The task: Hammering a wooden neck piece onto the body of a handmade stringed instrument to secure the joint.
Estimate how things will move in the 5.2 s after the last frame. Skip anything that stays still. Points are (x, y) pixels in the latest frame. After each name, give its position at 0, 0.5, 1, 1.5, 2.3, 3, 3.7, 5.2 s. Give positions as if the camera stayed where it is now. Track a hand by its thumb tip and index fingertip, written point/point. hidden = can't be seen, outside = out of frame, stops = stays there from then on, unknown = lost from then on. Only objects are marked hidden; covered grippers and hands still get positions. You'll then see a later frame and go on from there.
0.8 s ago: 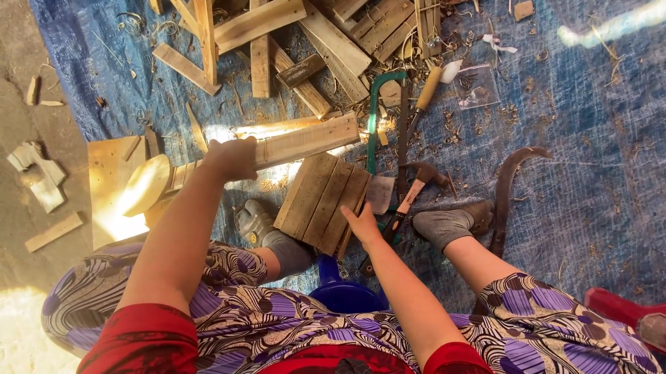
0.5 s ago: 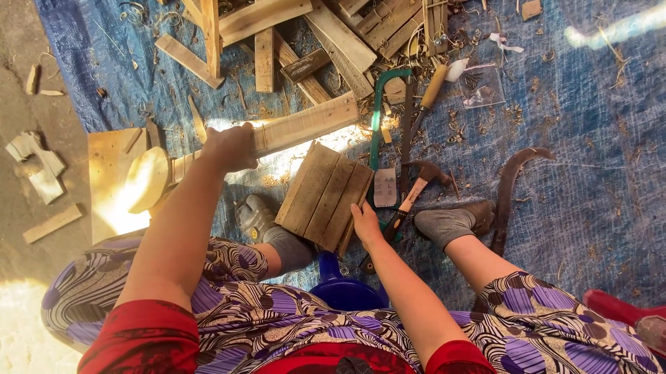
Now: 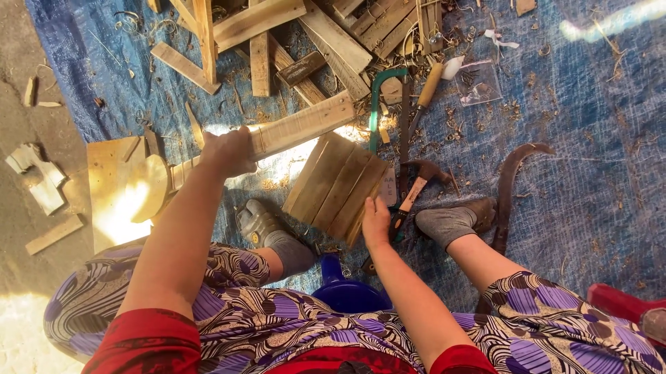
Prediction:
wooden instrument neck with round body: (250, 143) (259, 167) (268, 174) (266, 173) (267, 174) (274, 174) (254, 164) (271, 177)
slatted wooden block: (335, 187) (479, 143) (545, 183) stops
green-framed hacksaw: (374, 140) (374, 140) (374, 140) (374, 140) (374, 140) (374, 140) (375, 146) (389, 153)
left hand: (254, 166)/(246, 148) (276, 178)/(268, 159) (299, 164)/(295, 163) (293, 172)/(290, 162) (294, 174)/(293, 162) (293, 174)/(295, 163) (278, 164)/(278, 153) (295, 172)/(296, 164)
right hand: (369, 198)/(374, 194) (493, 176)/(495, 180) (533, 202)/(523, 213) (470, 191)/(492, 199) (444, 198)/(455, 198) stops

